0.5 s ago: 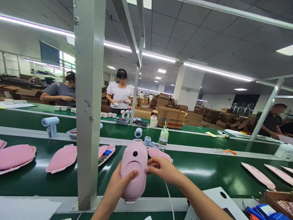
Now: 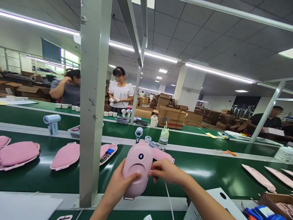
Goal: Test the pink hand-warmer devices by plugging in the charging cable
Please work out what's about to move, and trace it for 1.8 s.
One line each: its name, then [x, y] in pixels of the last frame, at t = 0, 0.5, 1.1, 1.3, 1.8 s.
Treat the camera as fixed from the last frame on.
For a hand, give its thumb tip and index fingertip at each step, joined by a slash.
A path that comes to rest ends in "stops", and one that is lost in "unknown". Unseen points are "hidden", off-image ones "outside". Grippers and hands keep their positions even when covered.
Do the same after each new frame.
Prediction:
pink oval hand warmer: [137, 169] [123, 172] [140, 172] [139, 172] hidden
pink oval hand warmer: [163, 156] [163, 156] [162, 157] [161, 156] [132, 163]
white charging cable: [168, 194] [190, 183] [176, 187] [172, 188] [159, 191]
left hand: [141, 169]/[136, 161] [122, 162]/[115, 157] [136, 177]/[137, 166] [135, 173]/[136, 165] [137, 159]/[134, 153]
right hand: [147, 174]/[149, 180] [176, 130]/[174, 136] [156, 159]/[158, 154] [158, 158]/[160, 153] [142, 156]/[143, 153]

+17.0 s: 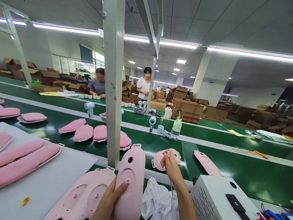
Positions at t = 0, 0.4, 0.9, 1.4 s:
pink oval hand warmer: [130, 183] [125, 185] stops
white charging cable: [172, 193] [141, 186] [144, 190] [144, 190]
left hand: [129, 176]/[128, 170] [121, 180]/[122, 170] [120, 180]/[117, 171] [122, 182]/[121, 173]
right hand: [165, 150]/[164, 154] [143, 187]/[135, 196] [142, 194]/[135, 200] [142, 193]/[134, 200]

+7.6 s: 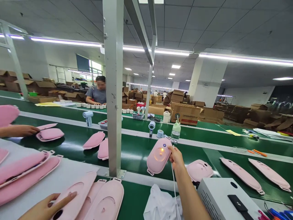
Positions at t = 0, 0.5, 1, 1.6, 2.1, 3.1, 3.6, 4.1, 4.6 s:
pink oval hand warmer: [159, 156] [161, 157] [165, 159] stops
pink oval hand warmer: hidden hidden [138, 154] [135, 179] [125, 174] [130, 169] [135, 169] [140, 170] [143, 171]
white charging cable: [174, 186] hidden hidden [152, 173] [147, 177] [148, 173] [154, 178] [163, 184] [165, 184]

